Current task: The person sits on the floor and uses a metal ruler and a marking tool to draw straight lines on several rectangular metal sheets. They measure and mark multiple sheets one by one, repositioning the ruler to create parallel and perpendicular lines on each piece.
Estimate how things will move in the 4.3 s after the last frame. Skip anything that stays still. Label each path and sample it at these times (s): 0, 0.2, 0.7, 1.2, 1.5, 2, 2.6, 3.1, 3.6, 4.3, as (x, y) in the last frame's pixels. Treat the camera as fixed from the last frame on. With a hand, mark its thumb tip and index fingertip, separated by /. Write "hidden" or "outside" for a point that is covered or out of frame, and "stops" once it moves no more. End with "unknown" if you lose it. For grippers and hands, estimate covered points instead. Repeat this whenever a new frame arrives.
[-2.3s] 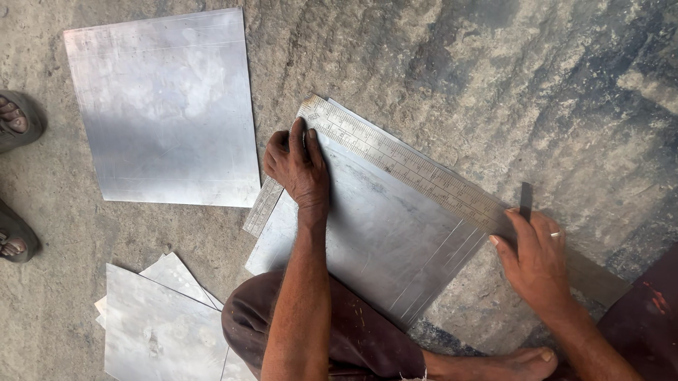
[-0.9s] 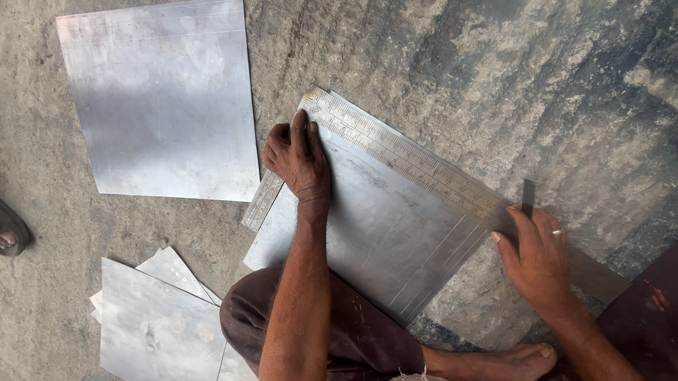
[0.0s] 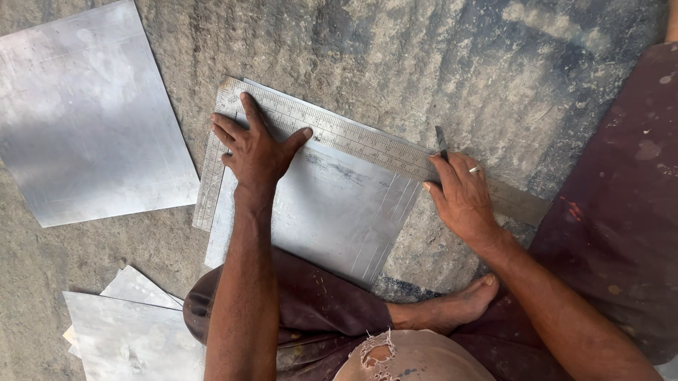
L-shaped steel ruler: (344, 135) (351, 136) (330, 115) (336, 130) (343, 136) (344, 130) (362, 146) (350, 146) (344, 141) (346, 135)
dark flat metal scriber: (441, 144) (449, 141) (295, 77) hidden hidden hidden (475, 163) (454, 161) (450, 157) (456, 151)
left hand: (312, 137)/(242, 99) (318, 133)/(244, 91) (330, 125)/(253, 83) (326, 121)/(253, 81) (327, 121)/(254, 82) (324, 134)/(251, 93) (243, 130)/(220, 120) (235, 134)/(214, 124) (235, 130)/(212, 121) (240, 127)/(215, 117)
right hand: (423, 185)/(431, 154) (436, 179)/(439, 154) (298, 77)/(301, 71) (267, 86)/(230, 54) (265, 85)/(226, 57) (468, 173)/(432, 146) (473, 182)/(471, 169) (437, 206)/(449, 171) (437, 200)/(445, 169) (442, 197)/(448, 165)

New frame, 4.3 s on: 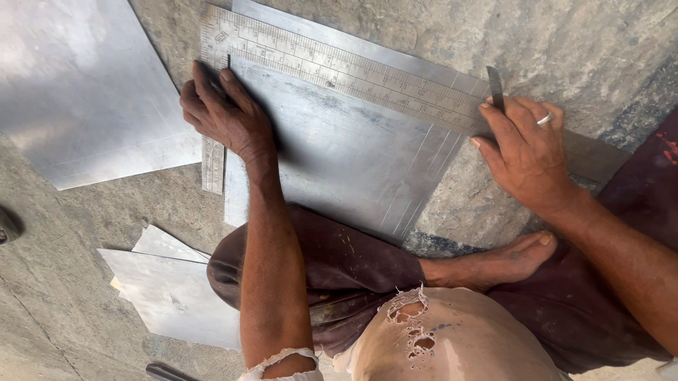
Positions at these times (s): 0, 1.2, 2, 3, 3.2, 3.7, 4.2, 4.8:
L-shaped steel ruler: (355, 76) (356, 61) (355, 44) (346, 56) (353, 62) (364, 68) (368, 70) (396, 85)
dark flat metal scriber: (496, 89) (504, 79) (521, 66) (514, 73) (511, 80) (521, 76) (523, 78) (529, 85)
left hand: (228, 74)/(197, 64) (237, 64)/(217, 49) (241, 52)/(220, 37) (237, 56)/(216, 39) (233, 65)/(213, 45) (231, 72)/(212, 47) (234, 72)/(215, 52) (350, 81)/(284, 55)
right hand: (473, 147)/(483, 108) (479, 137)/(491, 98) (489, 125)/(501, 87) (484, 127)/(496, 92) (481, 135)/(494, 98) (490, 137)/(502, 98) (492, 140)/(506, 101) (501, 148)/(517, 107)

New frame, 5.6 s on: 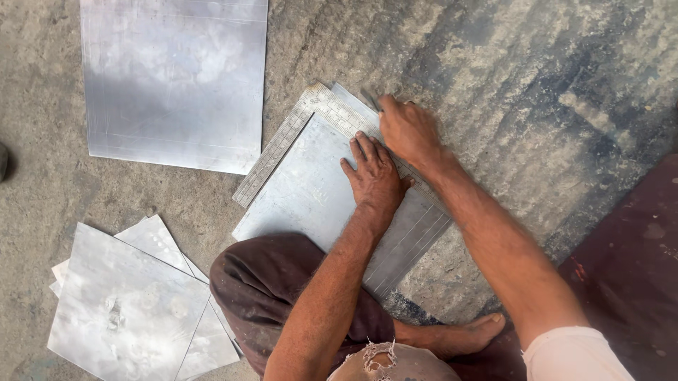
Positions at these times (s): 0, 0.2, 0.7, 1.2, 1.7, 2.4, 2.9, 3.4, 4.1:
L-shaped steel ruler: (360, 127) (346, 118) (342, 119) (394, 169) (392, 172) (375, 160) (373, 158) (375, 164) (377, 162)
dark flat metal scriber: (372, 101) (338, 87) (343, 89) (416, 150) (480, 203) (463, 200) stops
left hand: (415, 182)/(373, 138) (415, 179)/(376, 136) (413, 179)/(377, 136) (403, 187)/(360, 141) (384, 181)/(375, 147) (291, 123)/(277, 112) (292, 123)/(281, 108) stops
right hand: (378, 111)/(380, 98) (351, 113)/(338, 73) (348, 113)/(327, 73) (506, 243)/(484, 212) (456, 233)/(471, 212) (439, 233)/(456, 208) stops

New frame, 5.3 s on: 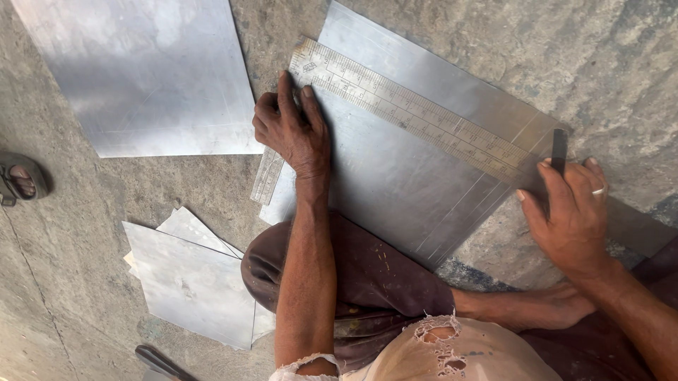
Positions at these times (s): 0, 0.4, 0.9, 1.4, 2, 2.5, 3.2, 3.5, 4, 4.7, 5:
L-shaped steel ruler: (420, 114) (416, 113) (417, 114) (416, 114) (414, 121) (413, 120) (420, 112) (418, 109) (422, 105) (434, 114) (432, 109)
dark flat metal scriber: (558, 151) (561, 151) (560, 151) (559, 152) (552, 156) (556, 153) (562, 148) (562, 145) (570, 141) (570, 128) (411, 43)
left hand: (307, 91)/(285, 75) (309, 90)/(284, 71) (308, 88)/(283, 69) (306, 89)/(282, 70) (297, 92)/(275, 74) (297, 94)/(274, 76) (310, 88)/(286, 69) (312, 86)/(288, 67) (317, 83)/(304, 59) (410, 107)/(320, 65) (415, 106)/(323, 62)
right hand: (521, 197)/(542, 167) (522, 194)/(541, 166) (520, 195)/(540, 167) (520, 198)/(541, 168) (513, 204)/(537, 173) (516, 202)/(539, 172) (522, 195)/(544, 164) (522, 193)/(544, 163) (527, 190)/(553, 158) (578, 144)/(600, 101) (419, 43)/(420, 38)

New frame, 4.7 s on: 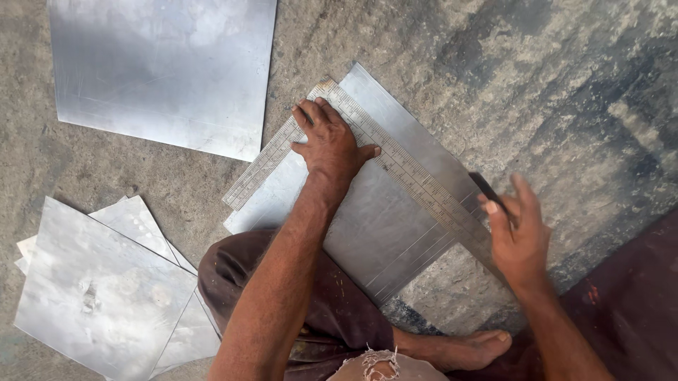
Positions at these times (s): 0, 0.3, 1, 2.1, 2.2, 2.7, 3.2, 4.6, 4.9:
L-shaped steel ruler: (397, 164) (398, 159) (405, 170) (396, 180) (394, 181) (392, 247) (384, 270) (382, 179) (380, 182)
dark flat metal scriber: (488, 193) (398, 105) (349, 87) (488, 244) (503, 250) (498, 296) (496, 317) (510, 246) (520, 250)
rectangular metal sheet: (360, 193) (360, 193) (360, 193) (360, 193) (360, 193) (360, 193) (346, 244) (430, 148) (429, 146)
left hand: (380, 155)/(318, 103) (386, 154)/(323, 101) (386, 147)/(327, 95) (372, 164)/(308, 108) (370, 169)/(307, 113) (333, 244)/(279, 223) (304, 275)/(270, 287) (356, 229)/(343, 226) (351, 226)/(347, 226)
right hand: (492, 204)/(507, 179) (404, 107)/(405, 104) (366, 101)/(346, 65) (519, 275)/(507, 245) (515, 276)/(517, 248) (466, 332)/(487, 308) (457, 352)/(483, 331) (468, 281)/(478, 270) (476, 283)/(489, 267)

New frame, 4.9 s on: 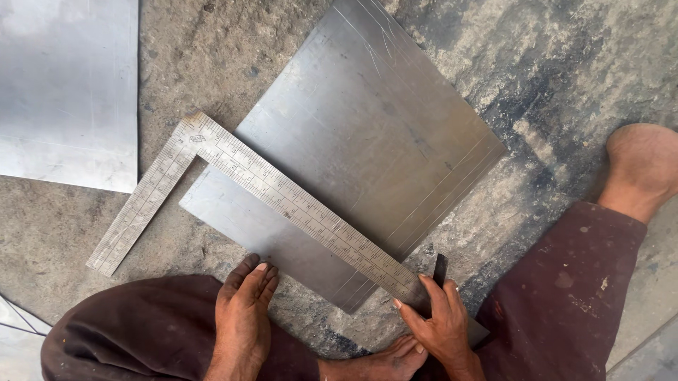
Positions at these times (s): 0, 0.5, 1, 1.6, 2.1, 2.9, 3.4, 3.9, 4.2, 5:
L-shaped steel ruler: (293, 204) (296, 212) (293, 213) (285, 208) (285, 208) (294, 211) (283, 255) (264, 266) (257, 270) (240, 285)
dark flat metal scriber: (440, 271) (441, 273) (436, 265) (436, 265) (440, 268) (439, 264) (421, 278) (404, 308) (404, 316) (362, 148)
rectangular metal sheet: (347, 159) (346, 157) (343, 162) (347, 151) (350, 152) (346, 154) (365, 160) (365, 160) (365, 160) (341, 136)
left hand: (257, 267)/(256, 261) (260, 269)/(253, 262) (274, 253)/(271, 254) (443, 110)/(475, 71) (461, 96)/(470, 68) (472, 84)/(480, 69) (183, 190)/(142, 159) (152, 246)/(127, 203) (156, 241)/(131, 204) (144, 256)/(111, 215)
right hand: (399, 308)/(411, 292) (401, 308)/(426, 278) (403, 304)/(417, 276) (404, 302)/(420, 273) (405, 299)/(424, 268) (406, 302)/(419, 275) (393, 318)/(409, 287) (371, 347)/(391, 315) (370, 346)/(397, 310) (323, 164)/(364, 135)

